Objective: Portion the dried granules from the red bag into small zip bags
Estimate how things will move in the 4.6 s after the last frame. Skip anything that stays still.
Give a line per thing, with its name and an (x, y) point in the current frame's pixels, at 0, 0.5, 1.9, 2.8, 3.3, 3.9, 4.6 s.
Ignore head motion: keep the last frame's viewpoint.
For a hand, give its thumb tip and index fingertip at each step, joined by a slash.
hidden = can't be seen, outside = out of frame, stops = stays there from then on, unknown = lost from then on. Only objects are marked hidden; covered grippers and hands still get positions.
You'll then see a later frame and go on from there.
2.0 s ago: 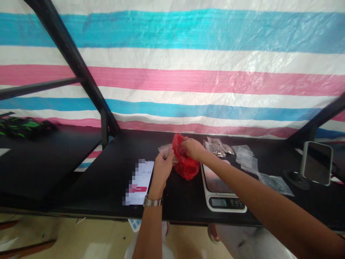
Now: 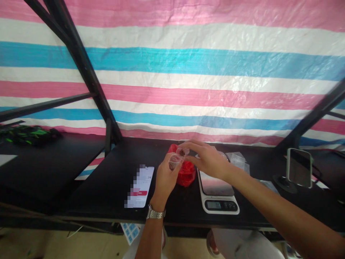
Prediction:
small clear zip bag: (175, 163) (175, 163) (160, 160) (172, 162) (165, 164) (202, 172) (212, 179)
small clear scoop cup: (182, 152) (178, 154) (177, 159) (176, 152) (181, 160) (182, 163) hidden
left hand: (183, 161)/(179, 157) (184, 163)/(180, 157) (167, 157)/(166, 157) (180, 161)/(177, 159) (155, 154)/(164, 153) (196, 158)/(203, 158) (180, 156)/(186, 160)
right hand: (186, 154)/(177, 149) (184, 157)/(171, 155) (180, 161)/(174, 159) (181, 156)/(172, 152) (182, 162)/(179, 156) (205, 169)/(203, 172) (288, 204)/(280, 208)

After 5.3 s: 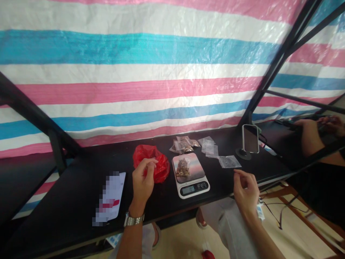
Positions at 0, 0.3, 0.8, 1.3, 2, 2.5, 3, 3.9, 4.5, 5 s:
small clear zip bag: (183, 168) (183, 168) (183, 168) (160, 161) (156, 163) (155, 163) (186, 164) (189, 166) stops
left hand: (152, 161)/(157, 164) (158, 160)/(163, 162) (168, 162)/(172, 164) (150, 154)/(157, 155) (147, 156)/(153, 162) (145, 156)/(152, 160) (137, 158)/(147, 158) (135, 160)/(144, 163) (135, 159)/(143, 158) (150, 159)/(156, 157)
right hand: (235, 171)/(233, 168) (217, 171)/(213, 172) (187, 156)/(188, 158) (154, 150)/(154, 148) (152, 156)/(151, 151) (152, 155)/(150, 150) (189, 157)/(192, 156) (232, 173)/(228, 174) (227, 174)/(223, 175) (204, 157)/(204, 162)

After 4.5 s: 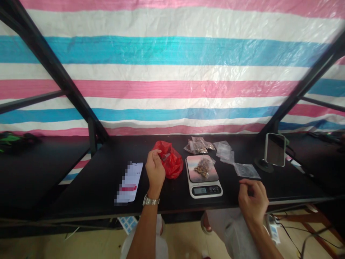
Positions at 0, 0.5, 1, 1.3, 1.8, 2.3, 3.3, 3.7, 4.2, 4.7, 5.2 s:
small clear zip bag: (204, 168) (204, 168) (201, 165) (191, 151) (190, 151) (194, 155) (192, 156) (193, 158) (197, 146) (193, 147) (193, 147)
left hand: (155, 152)/(161, 153) (168, 154)/(173, 153) (174, 148)/(178, 147) (184, 145)/(187, 148) (187, 144)/(189, 151) (191, 149)/(193, 149) (190, 150)/(191, 153) (193, 151)/(192, 155) (170, 147)/(174, 145) (165, 148)/(168, 147) (156, 150)/(160, 151)
right hand: (245, 182)/(240, 182) (220, 161)/(219, 166) (210, 152)/(210, 157) (200, 140)/(199, 147) (197, 146)/(195, 148) (200, 146)/(197, 148) (194, 150)/(193, 151) (194, 149)/(194, 153) (198, 140)/(196, 143) (203, 142)/(199, 140) (225, 153)/(224, 154)

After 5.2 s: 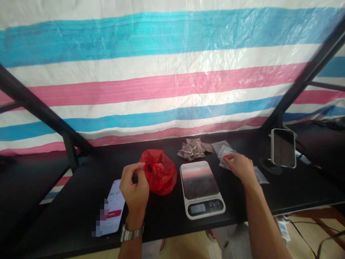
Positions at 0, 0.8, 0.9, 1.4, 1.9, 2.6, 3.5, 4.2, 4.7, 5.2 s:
red plastic bag: (159, 172) (159, 172) (159, 172) (159, 172) (151, 174) (146, 175) (154, 169) (151, 173) stops
small clear zip bag: (226, 155) (173, 177) (174, 178) (182, 177) (126, 181) (122, 202) (132, 218) (114, 217) (111, 210) (115, 206)
left hand: (139, 167)/(144, 166) (187, 184)/(173, 159) (189, 186)/(177, 162) (192, 182)/(187, 167) (128, 165)/(136, 161) (143, 183)/(146, 180) (155, 196)/(157, 196) (137, 185)/(147, 185) (133, 181)/(143, 182) (133, 177)/(142, 176)
right hand: (225, 156)/(223, 157) (179, 174)/(174, 169) (179, 175)/(174, 171) (191, 172)/(184, 166) (160, 176)/(152, 166) (155, 171)/(154, 173) (168, 175)/(161, 177) (158, 180)/(155, 178) (161, 169)/(160, 170) (160, 172)/(156, 171)

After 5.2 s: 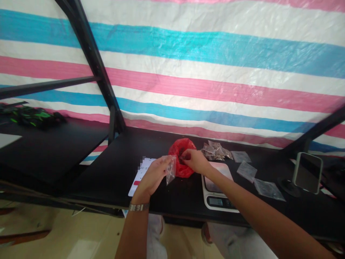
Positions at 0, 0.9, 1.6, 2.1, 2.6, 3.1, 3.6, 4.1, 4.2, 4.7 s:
small clear zip bag: (171, 170) (163, 163) (184, 159) (173, 162) (175, 181) (171, 182) (174, 182) (169, 176) (171, 176) (173, 167)
small clear scoop cup: (183, 157) (192, 151) (193, 148) (193, 152) hidden hidden hidden (183, 156) (183, 156) (183, 162)
left hand: (173, 156)/(174, 159) (173, 157)/(167, 154) (196, 157)/(188, 149) (182, 156)/(179, 155) (182, 169)/(179, 165) (179, 171)/(174, 173) (183, 171)/(178, 175) (178, 162)/(175, 167) (180, 164)/(176, 169) (176, 156)/(175, 158)
right hand: (185, 161)/(181, 159) (193, 150)/(193, 149) (198, 152)/(194, 150) (195, 154)/(193, 154) (184, 173)/(179, 172) (187, 153)/(184, 151) (183, 157)/(180, 155) (186, 159)/(183, 157) (186, 160)/(182, 159) (185, 166)/(182, 165)

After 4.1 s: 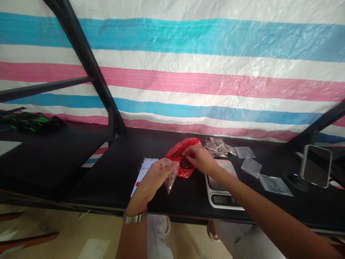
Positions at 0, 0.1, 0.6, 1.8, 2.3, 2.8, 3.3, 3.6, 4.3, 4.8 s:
small clear zip bag: (171, 176) (173, 176) (175, 166) (165, 167) (174, 173) (178, 170) (177, 169) (171, 174) (180, 176) (175, 173)
small clear scoop cup: (185, 154) (185, 154) (185, 160) (185, 157) (188, 150) (182, 153) (181, 151) (191, 155) (188, 165) (190, 156)
left hand: (180, 161)/(177, 167) (182, 162)/(178, 168) (177, 155)/(176, 157) (165, 152)/(168, 154) (182, 167)/(177, 162) (186, 164)/(184, 159) (184, 163)/(183, 158) (180, 168)/(178, 167) (188, 163)/(182, 167) (184, 167)/(178, 162)
right hand: (188, 157)/(185, 155) (188, 159)/(184, 157) (187, 165)/(184, 164) (185, 157)/(185, 159) (189, 148)/(190, 148) (186, 155)/(184, 153) (186, 156)/(179, 152) (193, 158)/(189, 158) (190, 169)/(188, 169) (191, 156)/(192, 154)

